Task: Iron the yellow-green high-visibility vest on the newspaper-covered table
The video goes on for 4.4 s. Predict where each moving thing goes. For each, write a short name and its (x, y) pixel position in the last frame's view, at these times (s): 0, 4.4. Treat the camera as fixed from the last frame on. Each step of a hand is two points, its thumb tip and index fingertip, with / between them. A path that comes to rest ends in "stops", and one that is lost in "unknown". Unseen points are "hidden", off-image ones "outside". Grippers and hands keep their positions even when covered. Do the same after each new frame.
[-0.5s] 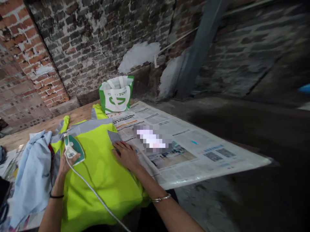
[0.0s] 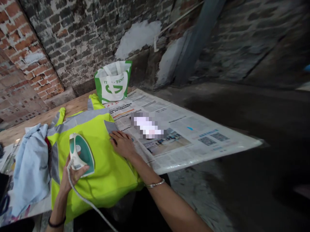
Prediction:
white and teal iron: (81, 154) (81, 141)
left hand: (86, 166)/(80, 154) (87, 147)/(80, 139)

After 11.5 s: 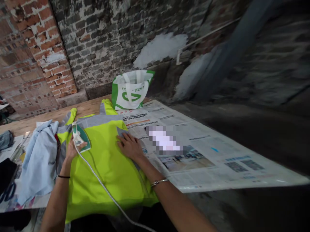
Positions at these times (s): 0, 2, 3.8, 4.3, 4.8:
white and teal iron: (80, 137) (103, 150) (109, 152) (107, 131) (95, 163)
left hand: (88, 143)/(82, 137) (108, 163)/(102, 149) (112, 163)/(105, 149) (115, 138)/(109, 130) (99, 179)/(94, 166)

